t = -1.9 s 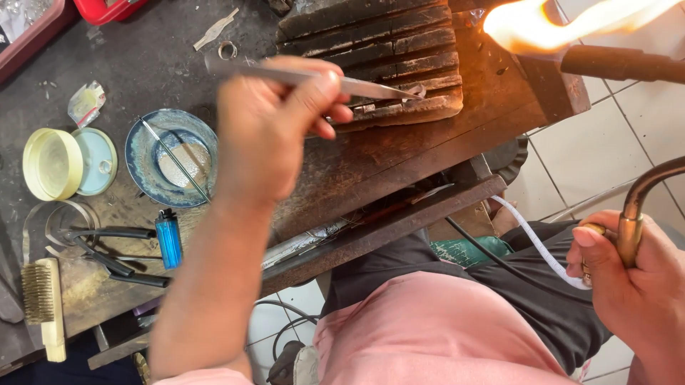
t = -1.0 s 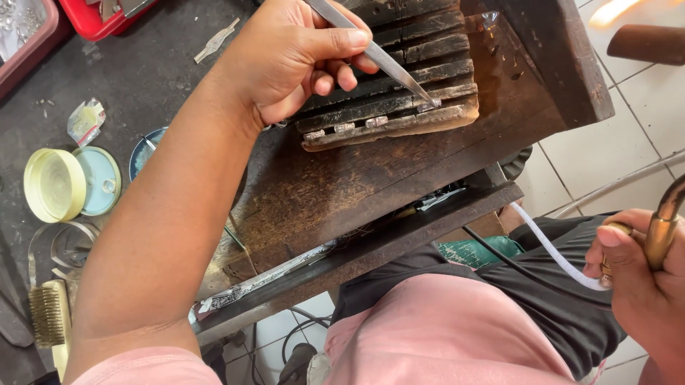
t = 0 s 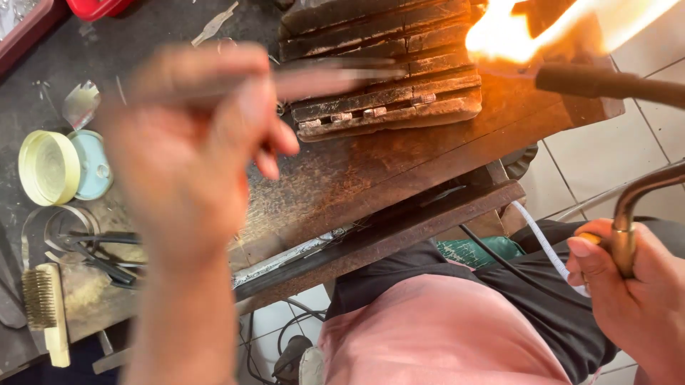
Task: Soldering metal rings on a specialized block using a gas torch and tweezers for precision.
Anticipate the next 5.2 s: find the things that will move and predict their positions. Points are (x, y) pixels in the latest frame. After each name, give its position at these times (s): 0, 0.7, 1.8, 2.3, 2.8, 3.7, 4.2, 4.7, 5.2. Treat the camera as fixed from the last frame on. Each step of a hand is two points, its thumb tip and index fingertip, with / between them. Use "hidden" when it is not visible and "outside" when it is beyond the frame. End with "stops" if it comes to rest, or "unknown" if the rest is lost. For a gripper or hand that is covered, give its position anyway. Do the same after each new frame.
metal tweezers: (262, 83) (372, 185) (358, 187) (357, 188) (359, 186) (363, 186) (365, 186) (368, 185) (372, 184)
gas torch with curved neck: (669, 174) (669, 167) (666, 156) (660, 150) (664, 151) (671, 148) (670, 143) stops
left hand: (273, 90)/(274, 75) (383, 189)/(371, 177) (368, 194)/(355, 179) (366, 195)/(354, 180) (367, 194)/(355, 179) (371, 193)/(359, 178) (374, 193)/(361, 179) (376, 193)/(363, 178) (380, 192)/(367, 178)
right hand: (582, 235)/(579, 246) (581, 225)/(575, 242) (556, 239)/(558, 254) (551, 241)/(553, 251) (555, 241)/(557, 251) (564, 234)/(563, 247) stops

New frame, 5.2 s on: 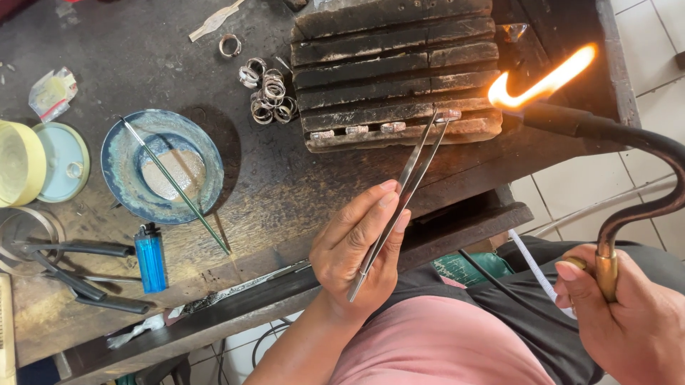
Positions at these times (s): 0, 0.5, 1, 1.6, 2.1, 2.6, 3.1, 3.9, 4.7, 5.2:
metal tweezers: (396, 206) (399, 207) (378, 210) (370, 213) (370, 215) (370, 216) (384, 215) (413, 211) (401, 211) (384, 194)
gas torch with curved neck: (680, 176) (683, 170) outside outside outside (677, 185) outside outside outside outside
left hand: (402, 215)/(393, 201) (407, 212)/(396, 197) (387, 219)/(373, 201) (380, 223)/(366, 206) (379, 223)/(365, 207) (380, 224)/(365, 206) (393, 221)/(380, 207) (420, 217)/(415, 204) (409, 215)/(397, 201) (393, 206)/(379, 185)
right hand: (570, 262)/(568, 278) (569, 261)/(567, 278) (570, 268)/(570, 274) (579, 269)/(573, 277) (569, 277)/(570, 278) (565, 280)/(567, 285) (585, 267)/(577, 277) (588, 260)/(585, 269) (585, 253)/(575, 273) (577, 220)/(565, 253)

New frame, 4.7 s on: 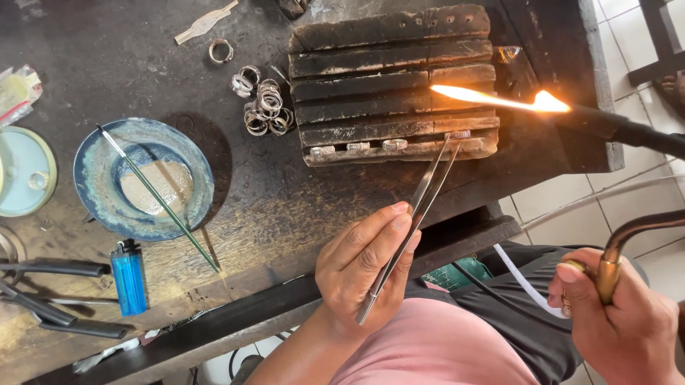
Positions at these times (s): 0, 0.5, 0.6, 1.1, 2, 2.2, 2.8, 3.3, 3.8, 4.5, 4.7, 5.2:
metal tweezers: (408, 231) (391, 214) (392, 210) (393, 204) (408, 216) (415, 220) (423, 156) (259, 260) (276, 285) (302, 307) (306, 299) (300, 292)
gas torch with curved neck: (674, 219) (682, 197) outside outside outside outside outside (592, 187) (587, 184) (589, 164) (580, 193) (559, 196)
silver ring: (458, 135) (458, 135) (458, 135) (458, 135) (458, 135) (458, 136) (459, 91) (454, 87) stops
left hand: (414, 235)/(406, 222) (398, 225)/(388, 206) (399, 221)/(388, 201) (400, 215)/(395, 198) (413, 226)/(408, 209) (421, 225)/(419, 213) (435, 154)/(433, 134) (268, 264)/(255, 248) (282, 288)/(271, 278) (308, 309)/(304, 299) (314, 298)/(311, 290) (309, 293)/(304, 281)
right hand: (569, 264)/(560, 282) (565, 235)/(553, 265) (561, 231)/(551, 261) (550, 221)/(542, 261) (562, 253)/(555, 281) (571, 262)/(562, 290) (594, 269)/(581, 290) (548, 285)/(552, 277) (559, 306)/(570, 294) (558, 294)/(570, 303) (553, 314)/(565, 326) (541, 324)/(559, 321)

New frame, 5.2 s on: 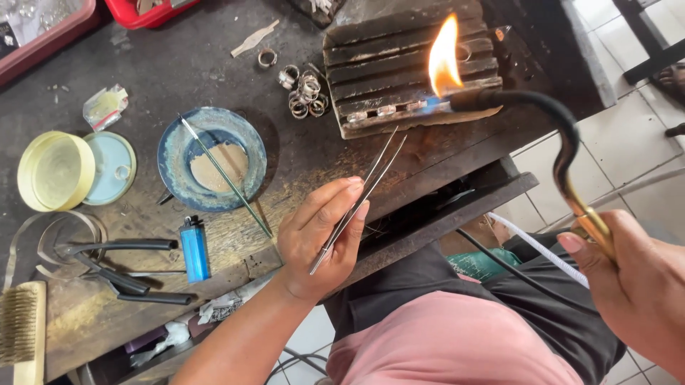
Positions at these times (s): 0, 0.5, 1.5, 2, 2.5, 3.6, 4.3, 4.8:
gas torch with curved neck: (566, 126) (553, 124) (574, 110) (603, 106) (583, 114) (639, 109) (593, 132) (624, 108)
right hand: (573, 242)/(589, 241) (573, 240)/(607, 249) (588, 226)/(597, 226) (585, 230)/(584, 235) (584, 228)/(596, 228) (590, 240)/(595, 248) (610, 237)/(623, 218) (616, 232)/(629, 227)

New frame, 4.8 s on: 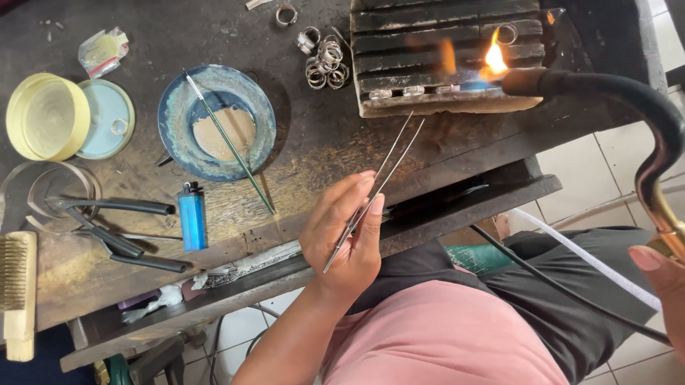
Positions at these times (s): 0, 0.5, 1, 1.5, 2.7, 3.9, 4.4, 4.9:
metal tweezers: (371, 192) (375, 194) (377, 193) (374, 193) (371, 182) (372, 184) (377, 215) (376, 219)
gas torch with curved neck: (668, 120) outside (640, 134) (575, 151) (681, 115) (668, 119) hidden hidden
left hand: (377, 200)/(371, 185) (380, 201)/(374, 187) (381, 201)/(376, 186) (379, 199)/(374, 185) (378, 189)/(372, 173) (377, 192)/(369, 177) (383, 219)/(374, 203) (381, 224)/(375, 209)
right hand: (631, 250)/(644, 246) (617, 254)/(619, 258) (621, 256)/(638, 248) (626, 249)/(646, 231) (618, 258)/(621, 257) (623, 254)/(626, 254) unknown

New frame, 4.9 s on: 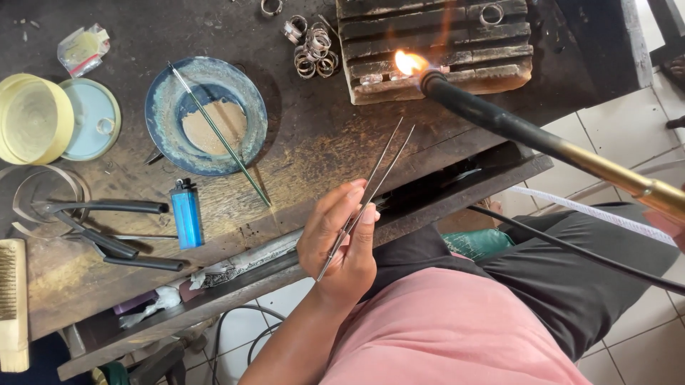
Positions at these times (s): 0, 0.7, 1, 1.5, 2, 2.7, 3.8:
gas torch with curved neck: hidden (660, 70) (655, 75) (643, 84) (632, 88) (566, 113) (666, 94)

